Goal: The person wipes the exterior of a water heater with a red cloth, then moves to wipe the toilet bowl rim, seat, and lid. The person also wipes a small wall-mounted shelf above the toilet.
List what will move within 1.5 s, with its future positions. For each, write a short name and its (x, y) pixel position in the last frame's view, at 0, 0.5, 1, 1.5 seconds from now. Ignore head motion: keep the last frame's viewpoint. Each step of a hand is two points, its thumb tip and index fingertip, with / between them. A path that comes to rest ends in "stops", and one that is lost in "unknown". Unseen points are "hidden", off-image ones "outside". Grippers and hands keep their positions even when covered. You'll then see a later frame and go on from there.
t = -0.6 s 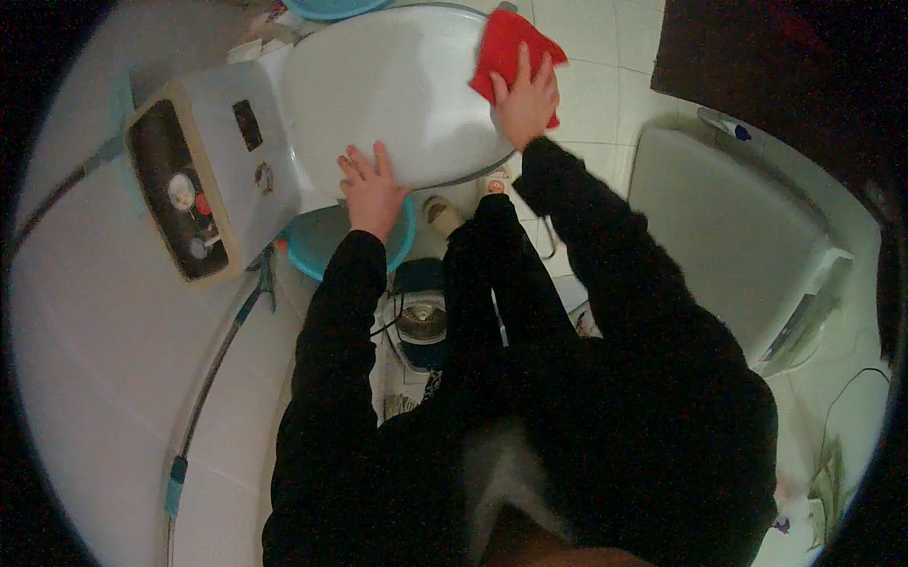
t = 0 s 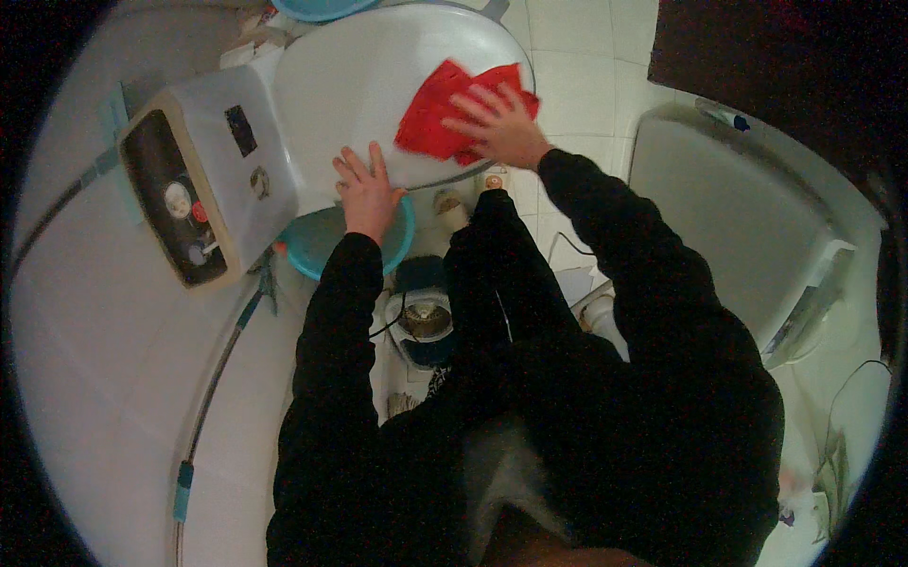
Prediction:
red cloth: (461, 111) (436, 110) (625, 224) (693, 296)
left hand: (400, 189)/(373, 144) (394, 183)/(365, 137) (406, 184)/(381, 156) (469, 137)/(452, 86)
right hand: (466, 145)/(440, 118) (444, 139)/(422, 114) (654, 232)/(634, 210) (717, 314)/(713, 288)

